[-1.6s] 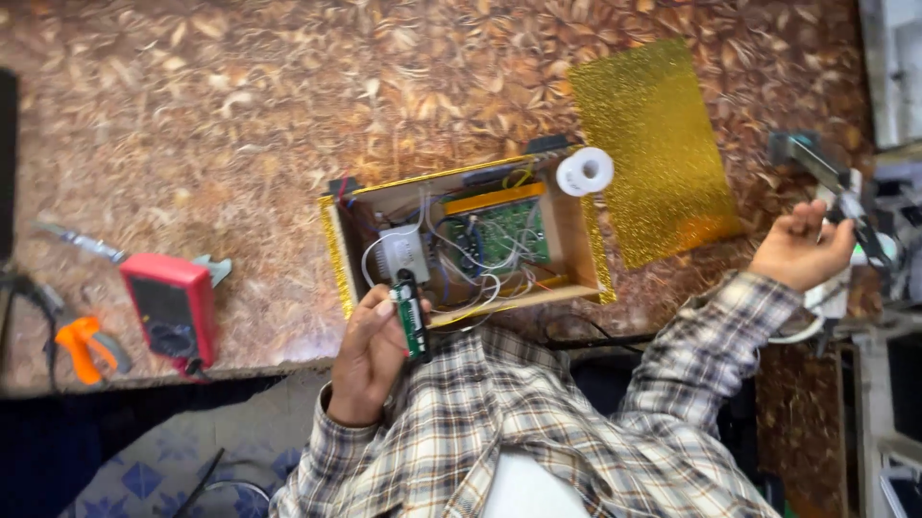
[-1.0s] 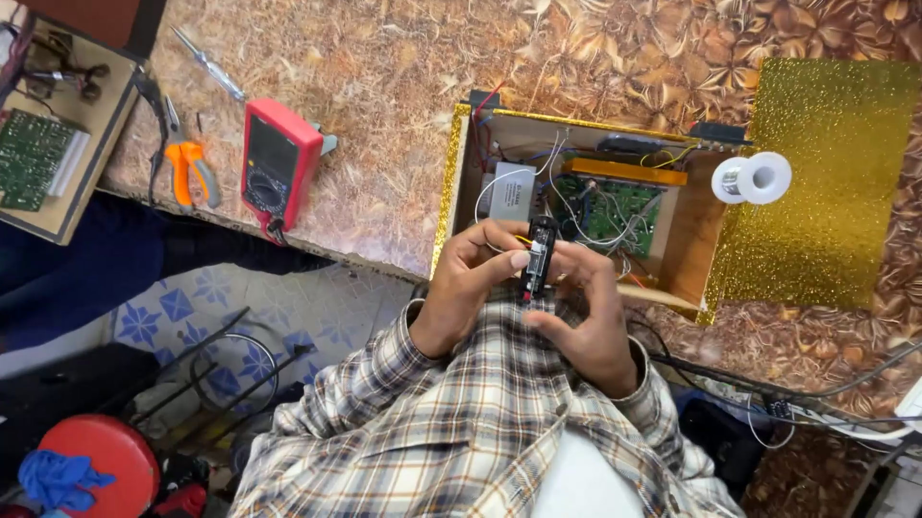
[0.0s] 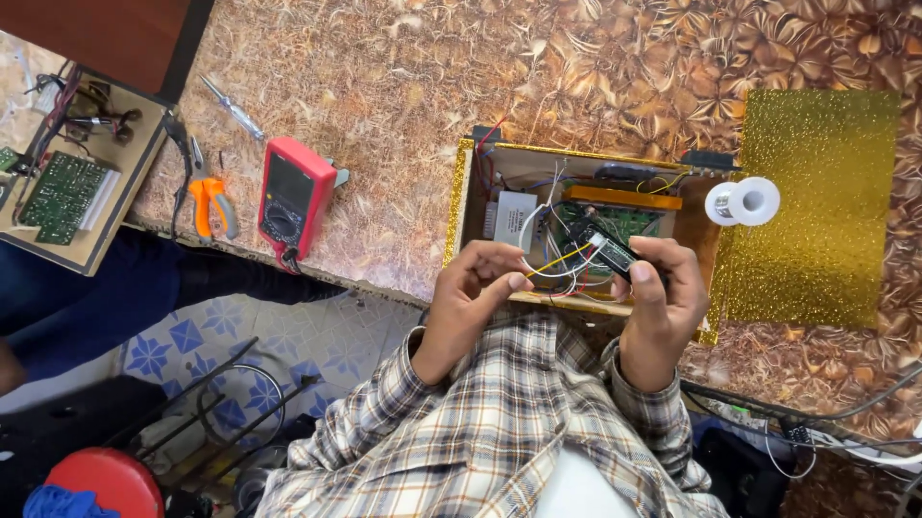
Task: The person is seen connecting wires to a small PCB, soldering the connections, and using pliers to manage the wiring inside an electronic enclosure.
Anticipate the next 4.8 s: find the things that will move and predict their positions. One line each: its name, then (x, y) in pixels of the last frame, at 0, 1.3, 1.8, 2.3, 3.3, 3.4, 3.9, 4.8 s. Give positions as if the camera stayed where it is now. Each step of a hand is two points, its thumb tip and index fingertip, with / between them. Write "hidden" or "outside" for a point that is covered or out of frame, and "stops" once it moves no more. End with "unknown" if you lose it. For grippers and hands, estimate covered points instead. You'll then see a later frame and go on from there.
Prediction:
small green PCB module with black faceplate: (611, 252) (552, 376) (570, 332) (613, 227) (612, 232) (608, 227) (592, 218) (597, 215)
thin white wire: hidden (574, 255) (503, 199) (492, 225) (519, 257) (519, 261) (522, 256) (531, 259)
left hand: (522, 278)/(520, 247) (560, 228)/(568, 225) (439, 170)/(479, 186) (432, 221)/(482, 231) (516, 257)/(524, 244) (515, 252)/(523, 240) (517, 238)/(526, 230) (524, 246)/(531, 241)
right hand: (640, 265)/(635, 244) (551, 392)/(548, 364) (582, 344)/(565, 321) (643, 234)/(621, 215) (615, 246)/(623, 204) (616, 241)/(622, 205) (606, 236)/(610, 204) (610, 230)/(614, 203)

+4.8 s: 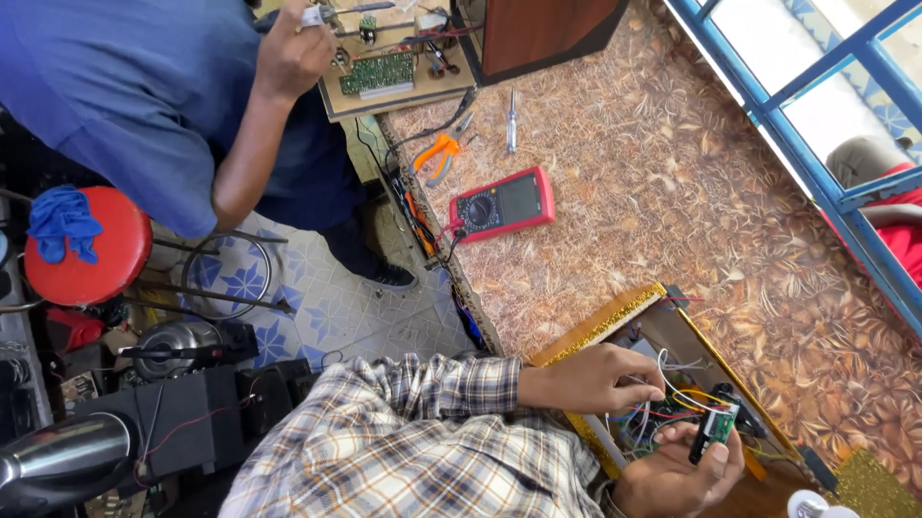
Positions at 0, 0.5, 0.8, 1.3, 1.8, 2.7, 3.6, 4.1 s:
small green PCB module with black faceplate: (715, 427) (714, 425) (713, 425) (712, 424) (699, 418) (701, 435) (693, 455) (706, 454)
thin white wire: (648, 410) (646, 400) (644, 400) (643, 400) (598, 370) (701, 461) (696, 446) (697, 446)
left hand: (658, 398)/(656, 398) (652, 364)/(650, 373) (648, 355)/(647, 366) (647, 355)/(647, 364) (623, 319)/(629, 330) (701, 477)/(710, 470) (702, 436)/(699, 440) (700, 442)/(697, 444)
right hand: (722, 448)/(731, 431) (719, 444)/(730, 428) (718, 444)/(729, 430) (717, 445)/(728, 430) (705, 436)/(717, 422) (707, 470)/(710, 435) (688, 467)/(698, 468) (699, 472)/(708, 473)

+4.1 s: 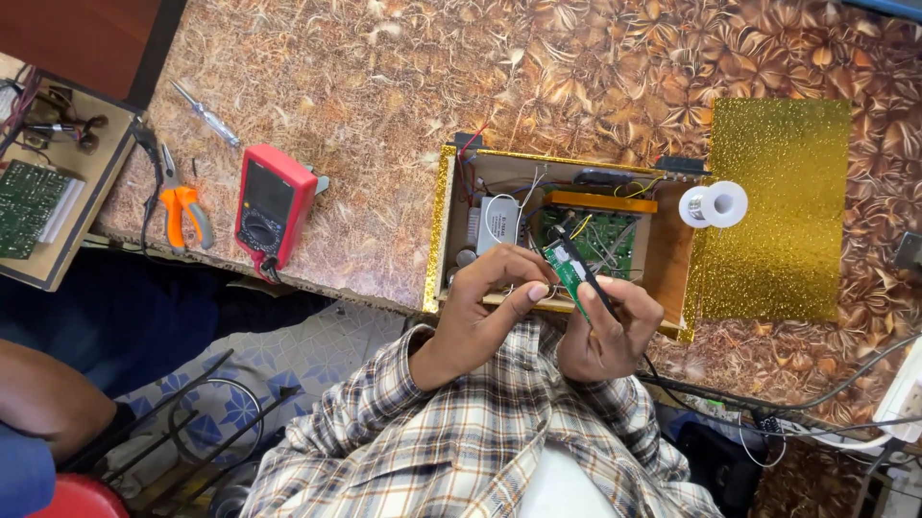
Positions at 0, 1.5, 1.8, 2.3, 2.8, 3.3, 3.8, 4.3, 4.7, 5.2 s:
small green PCB module with black faceplate: (575, 269) (568, 264) (567, 257) (557, 265) (576, 256) (600, 233) (591, 233) (593, 233) (585, 239) (582, 245)
thin white wire: (545, 289) (503, 302) (501, 308) (517, 303) (512, 291) (509, 288) (518, 289) (509, 292) (501, 292) (518, 291)
left hand: (543, 285)/(545, 286) (541, 313)/(549, 301) (535, 319)/(545, 310) (549, 320)/(562, 308) (531, 292)/(543, 285) (535, 302)/(535, 289) (540, 307)/(550, 289) (528, 297)/(532, 281) (531, 280)/(530, 280) (546, 294)/(541, 285)
right hand: (584, 285)/(584, 285) (573, 283)/(590, 263) (577, 269)/(588, 247) (560, 276)/(578, 249) (581, 267)/(596, 240) (613, 257)/(617, 221) (603, 257)/(608, 221) (604, 259)/(613, 223) (606, 264)/(603, 232) (606, 268)/(601, 234)

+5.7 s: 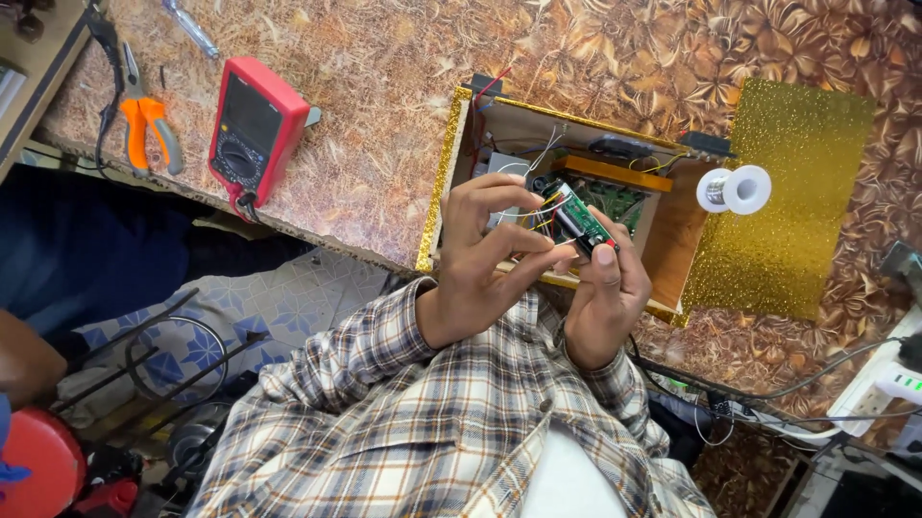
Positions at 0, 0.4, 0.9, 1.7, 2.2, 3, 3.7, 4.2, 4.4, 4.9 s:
small green PCB module with black faceplate: (582, 220) (571, 226) (564, 231) (566, 233) (563, 235) (556, 245) (558, 228) (557, 223) (562, 222) (534, 241)
thin white wire: (540, 255) (546, 230) (538, 223) (540, 224) (531, 230) (529, 237) (522, 236) (541, 249) (562, 267) hidden
left hand: (572, 252)/(546, 246) (567, 240)/(539, 236) (562, 231)/(535, 233) (562, 230)/(534, 235) (560, 231)/(533, 234) (547, 238)/(534, 225) (544, 216)/(532, 209) (531, 206)/(517, 205) (540, 211)/(537, 213) (514, 234)/(511, 237)
right hand: (608, 251)/(600, 215) (594, 262)/(594, 225) (590, 265)/(592, 228) (591, 266)/(593, 228) (588, 269)/(592, 232) (544, 285)/(569, 252) (566, 268)/(576, 235) (564, 243)/(583, 223) (558, 243)/(578, 226) (539, 273)/(547, 265)

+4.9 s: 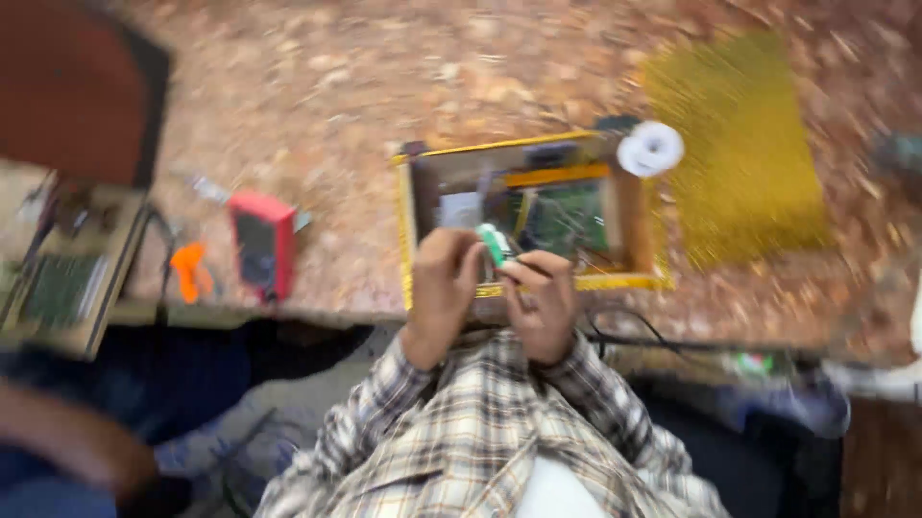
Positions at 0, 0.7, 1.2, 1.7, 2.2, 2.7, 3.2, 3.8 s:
small green PCB module with black faceplate: (497, 248) (500, 249) (489, 258) (457, 285) (421, 271) (462, 266) (451, 231) (463, 233)
orange-handled needle-nose pliers: (189, 260) (189, 260) (189, 260) (189, 260) (189, 260) (189, 260) (191, 201) (164, 198)
thin white wire: hidden hidden hidden (419, 251) (411, 243) (385, 217) (408, 205) (408, 205)
left hand: (480, 245)/(479, 249) (487, 244)/(483, 246) (455, 269)/(454, 263) (439, 301)/(442, 290) (376, 258)/(384, 249) (333, 198)/(340, 199) (214, 205)/(184, 207) (203, 208)/(160, 216)
right hand: (506, 275)/(509, 265) (498, 293)/(501, 294) (492, 274)/(500, 269) (437, 294)/(443, 272) (423, 276)/(418, 257) (435, 260)/(427, 250) (456, 273)/(447, 263) (467, 274)/(454, 268)

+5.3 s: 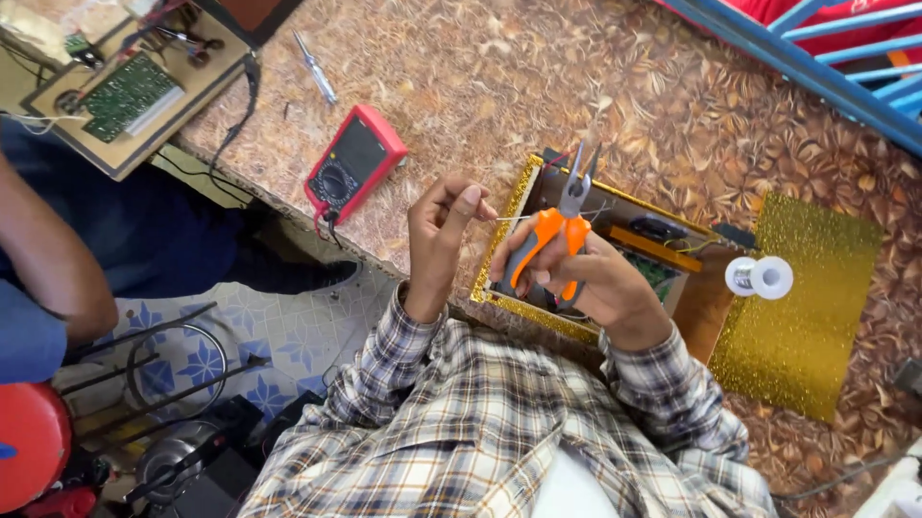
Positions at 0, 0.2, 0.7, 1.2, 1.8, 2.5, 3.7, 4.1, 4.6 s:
orange-handled needle-nose pliers: (562, 226) (551, 218) (557, 169) (536, 174) (520, 188) (519, 193) stops
thin white wire: (510, 219) (505, 215) (507, 202) (496, 192) (488, 167) (488, 171) (489, 174) (483, 174) (480, 172)
left hand: (474, 186)/(487, 189) (470, 189)/(484, 188) (476, 178)/(484, 176) (481, 173)/(483, 168) (488, 168)/(483, 172) (485, 175)/(482, 178) (487, 177)/(484, 177) (481, 177)/(480, 178) (479, 176)/(479, 179)
right hand: (536, 280)/(510, 244) (530, 276)/(502, 242) (540, 205)/(529, 169) (504, 190)/(509, 166) (504, 212)/(496, 181) (502, 216)/(497, 193) (501, 206)/(507, 204) (502, 203)/(511, 203) (494, 208)/(512, 198)

